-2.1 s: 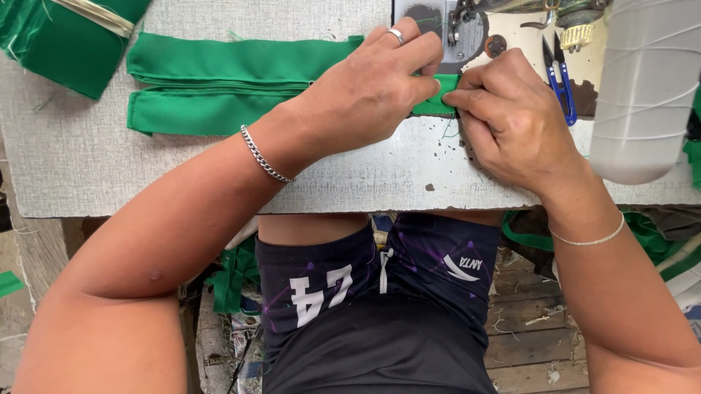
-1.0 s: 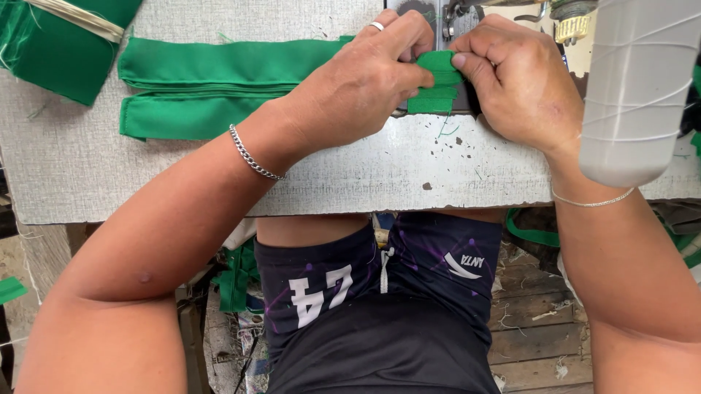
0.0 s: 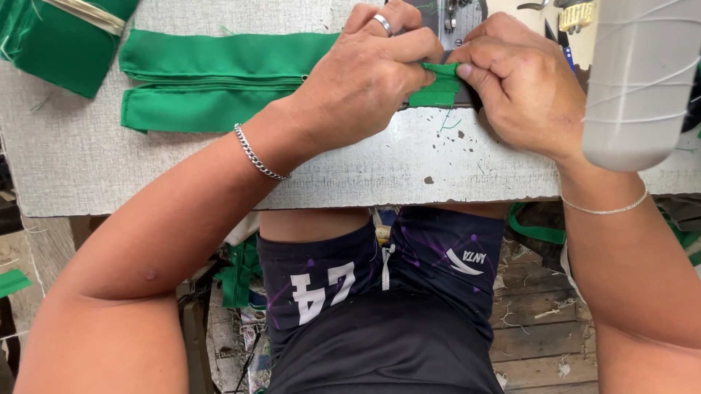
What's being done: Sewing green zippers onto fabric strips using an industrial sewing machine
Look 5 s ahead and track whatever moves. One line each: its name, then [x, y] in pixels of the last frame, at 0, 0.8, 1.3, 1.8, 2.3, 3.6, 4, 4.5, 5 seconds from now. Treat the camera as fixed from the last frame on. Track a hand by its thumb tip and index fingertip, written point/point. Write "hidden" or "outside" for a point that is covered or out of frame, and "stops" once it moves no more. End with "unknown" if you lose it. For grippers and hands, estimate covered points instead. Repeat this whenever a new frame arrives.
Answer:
left hand: [424, 65]/[411, 91] [418, 74]/[420, 87] [410, 74]/[410, 91] [420, 74]/[408, 85] [406, 60]/[378, 81] [429, 89]/[411, 94] [421, 109]/[417, 97] [404, 75]/[405, 98] [424, 88]/[421, 92]
right hand: [466, 64]/[450, 62] [458, 54]/[455, 67] [460, 61]/[450, 68] [453, 68]/[455, 81] [458, 73]/[451, 66] [454, 91]/[453, 90] [448, 97]/[448, 89] [453, 81]/[459, 85] [454, 79]/[463, 84]

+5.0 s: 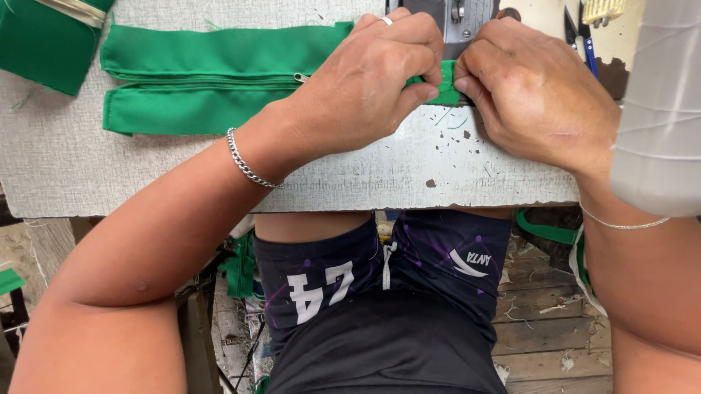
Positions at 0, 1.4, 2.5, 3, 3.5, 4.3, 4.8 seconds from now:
left hand: [432, 87]/[428, 92] [416, 60]/[411, 77] [429, 63]/[423, 73] [425, 80]/[434, 44] [433, 72]/[428, 59] [420, 62]/[434, 46] [417, 60]/[428, 61]
right hand: [465, 76]/[475, 81] [462, 49]/[464, 53] [463, 49]/[461, 64] [468, 64]/[461, 58] [468, 58]/[467, 64] [471, 63]/[472, 66] [483, 63]/[469, 60]

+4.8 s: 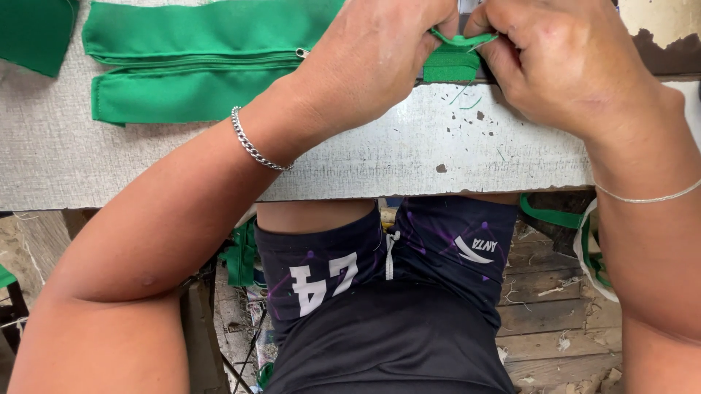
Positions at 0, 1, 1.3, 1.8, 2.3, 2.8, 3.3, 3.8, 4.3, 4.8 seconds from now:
left hand: [428, 37]/[441, 37] [443, 63]/[423, 72] [447, 59]/[432, 77] [441, 85]/[436, 71] [448, 66]/[437, 70] [449, 95]/[439, 64] [434, 83]/[421, 73] [432, 82]/[411, 73] [451, 102]/[432, 69] [438, 48]/[417, 74]
right hand: [498, 40]/[483, 36] [479, 41]/[498, 61] [468, 70]/[476, 69] [479, 51]/[486, 58] [475, 53]/[484, 60] [468, 78]/[479, 52] [463, 92]/[476, 42] [464, 83]/[480, 44] [485, 49]/[491, 64] [482, 58]/[488, 67]

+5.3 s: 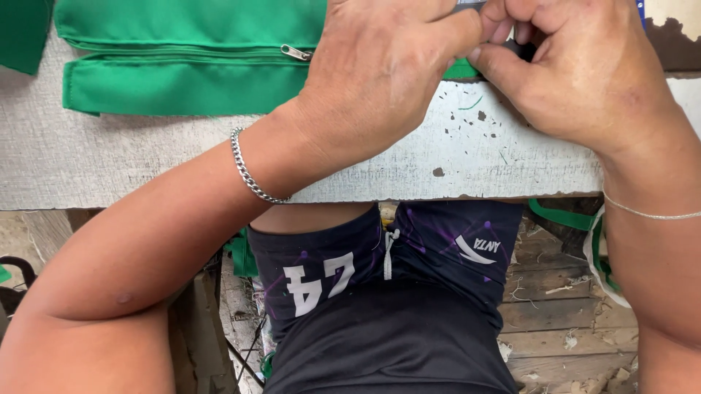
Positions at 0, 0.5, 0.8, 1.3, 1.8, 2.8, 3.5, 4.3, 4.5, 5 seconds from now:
green zippered fabric strip: [243, 53] [241, 52] [237, 53] [237, 52] [233, 51] [236, 51] [243, 51] [233, 33] outside outside
left hand: [450, 37]/[465, 37] [447, 47]/[424, 68] [448, 53]/[430, 71] [446, 80]/[437, 64] [443, 61]/[426, 61] [445, 48]/[424, 67] [452, 42]/[437, 46] [446, 31]/[444, 38] outside outside
right hand: [483, 47]/[502, 49] [471, 46]/[477, 55] [465, 59]/[478, 63] [464, 49]/[484, 53] [457, 74]/[472, 65] [460, 66]/[474, 40] [479, 42]/[473, 35] [467, 100]/[468, 49] [474, 62]/[475, 10] [495, 12]/outside

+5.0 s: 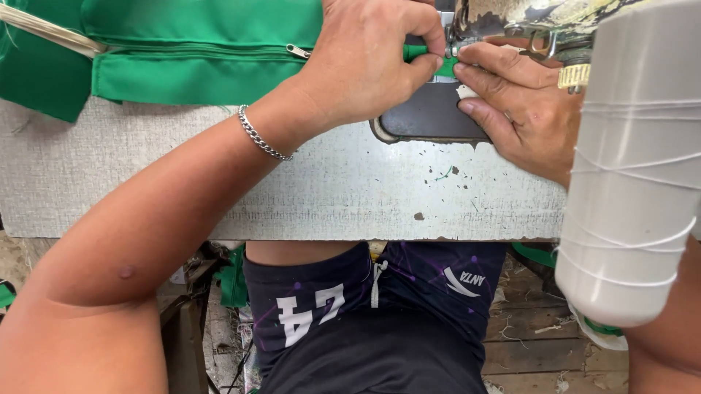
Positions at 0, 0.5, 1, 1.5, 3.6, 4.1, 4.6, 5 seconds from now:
green zippered fabric strip: [256, 51] [253, 56] [255, 54] [260, 51] [247, 40] [247, 48] [224, 99] [191, 175]
blue thread snips: [570, 92] [570, 92] [570, 92] [570, 92] [570, 92] [570, 92] [570, 92] [591, 68]
left hand: [433, 54]/[432, 57] [445, 54]/[421, 72] [425, 96]/[431, 78] [438, 60]/[441, 72] [419, 71]/[427, 79] [413, 88]/[419, 95] [386, 148]/[393, 154] [332, 208]/[346, 234]
right hand: [463, 99]/[457, 67] [466, 95]/[454, 69] [468, 95]/[458, 63] [463, 75]/[443, 70] unknown

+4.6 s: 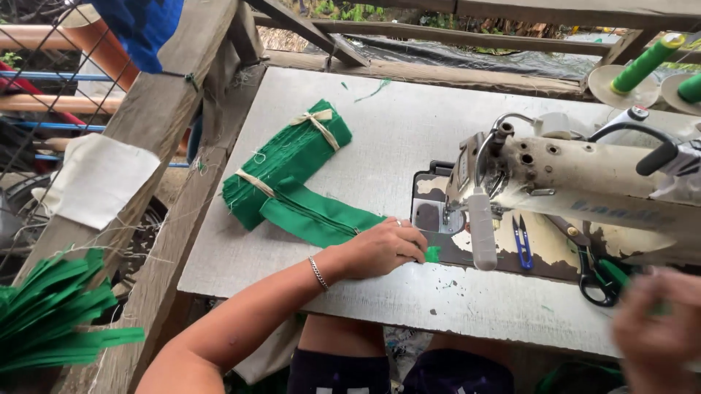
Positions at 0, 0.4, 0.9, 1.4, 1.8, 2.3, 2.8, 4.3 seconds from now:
green zippered fabric strip: [337, 224] [322, 251] [320, 246] [320, 246] [333, 265] [339, 256] [348, 225] [350, 206]
blue thread snips: [522, 242] [528, 237] [448, 289] [440, 277] [542, 232] [542, 232] [542, 232] hidden
left hand: [417, 259]/[421, 264] [389, 281]/[395, 298] [399, 306]/[405, 293] [398, 306]/[401, 297] [408, 321]/[419, 296] [421, 309]/[422, 281] [421, 283]/[431, 258] [428, 252]/[436, 225]
right hand: [655, 271]/[652, 271] [521, 243]/[529, 229] [452, 298]/[450, 281] [454, 290]/[443, 268] [435, 324]/[433, 283] [438, 317]/[444, 287] [445, 283]/[449, 253] [447, 258]/[449, 229]

